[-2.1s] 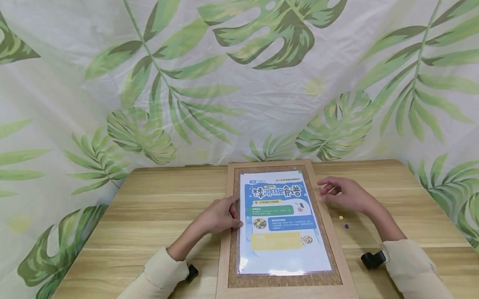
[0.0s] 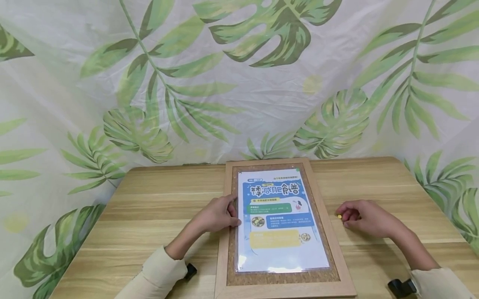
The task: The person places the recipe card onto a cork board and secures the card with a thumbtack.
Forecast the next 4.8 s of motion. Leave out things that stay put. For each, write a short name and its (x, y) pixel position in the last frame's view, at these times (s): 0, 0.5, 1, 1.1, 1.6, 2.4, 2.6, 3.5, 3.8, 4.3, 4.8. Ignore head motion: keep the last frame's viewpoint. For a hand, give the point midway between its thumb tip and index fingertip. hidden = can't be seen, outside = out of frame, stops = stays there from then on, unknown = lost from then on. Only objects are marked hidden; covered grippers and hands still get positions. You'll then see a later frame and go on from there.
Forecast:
right hand: (330, 220) (334, 222) (335, 225) (334, 226) (333, 226) (314, 222) (306, 221) (279, 224) (270, 230) (259, 236) (247, 243)

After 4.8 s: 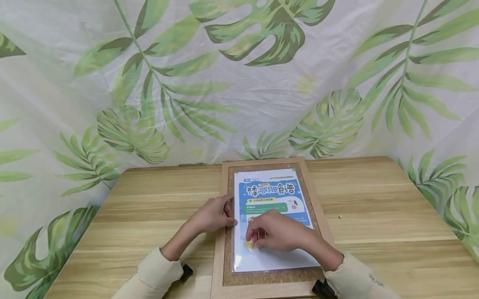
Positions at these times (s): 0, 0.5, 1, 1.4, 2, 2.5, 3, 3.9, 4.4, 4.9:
right hand: (244, 242) (230, 254) (226, 259) (227, 262) (228, 263) (228, 264) (228, 262) (228, 262) (238, 258) (244, 256)

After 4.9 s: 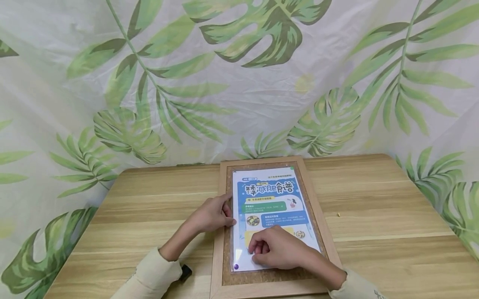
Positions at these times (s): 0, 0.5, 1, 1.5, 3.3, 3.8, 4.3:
right hand: (244, 256) (245, 257) (261, 247) (279, 239) (315, 221) (329, 213) (328, 212)

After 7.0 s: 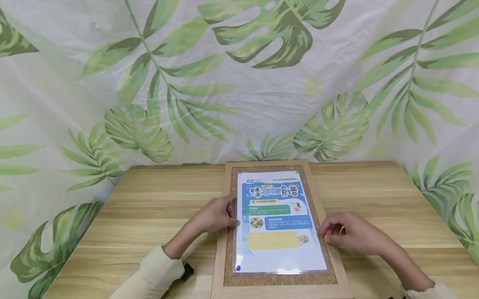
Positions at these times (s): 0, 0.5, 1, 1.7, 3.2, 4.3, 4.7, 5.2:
right hand: (313, 237) (311, 243) (311, 251) (308, 265) (308, 262) stops

